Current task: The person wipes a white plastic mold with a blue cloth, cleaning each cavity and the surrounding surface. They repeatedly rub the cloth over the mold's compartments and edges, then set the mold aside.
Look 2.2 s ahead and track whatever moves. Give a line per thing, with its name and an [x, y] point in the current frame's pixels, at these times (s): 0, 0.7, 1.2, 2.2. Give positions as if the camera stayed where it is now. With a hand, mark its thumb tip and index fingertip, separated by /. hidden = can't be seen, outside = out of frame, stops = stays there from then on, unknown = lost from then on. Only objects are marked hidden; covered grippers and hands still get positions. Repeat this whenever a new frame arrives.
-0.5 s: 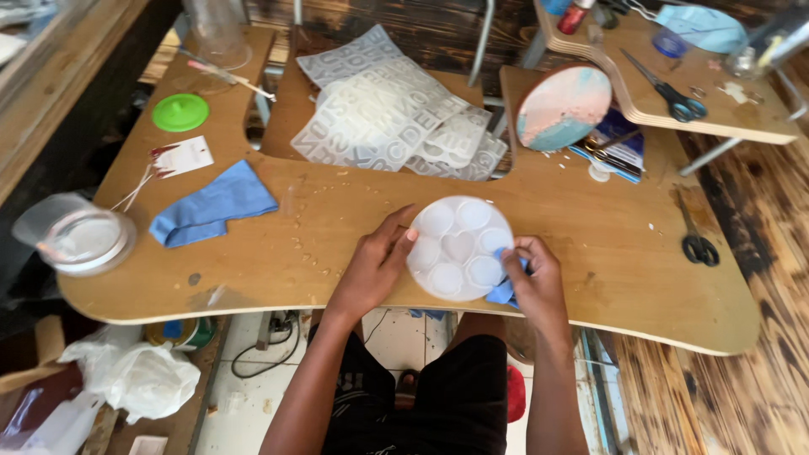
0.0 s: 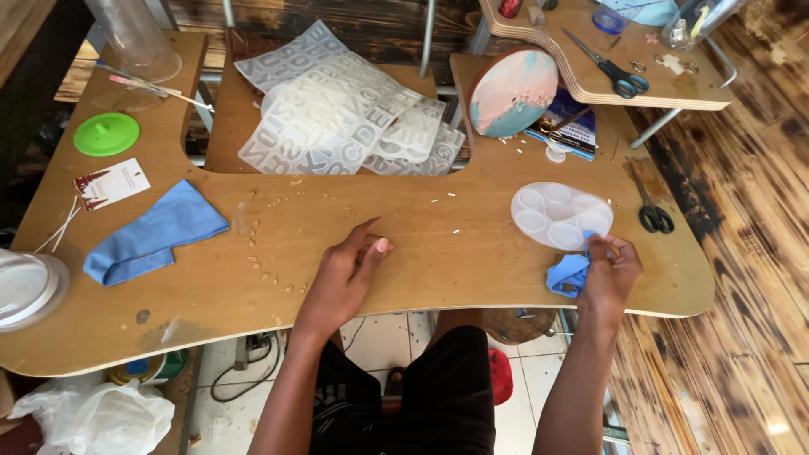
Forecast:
round white plastic mold: [561, 215] [551, 217] [542, 215] [542, 215]
small crumpled blue cloth: [568, 274] [564, 275] [503, 262] [396, 179]
left hand: [381, 243]/[383, 218] [393, 252]/[406, 247] [390, 259]/[395, 263] [380, 256]/[382, 267]
right hand: [593, 236]/[602, 233] [597, 245]/[596, 235] [529, 205]/[511, 222] [362, 145]/[357, 127]

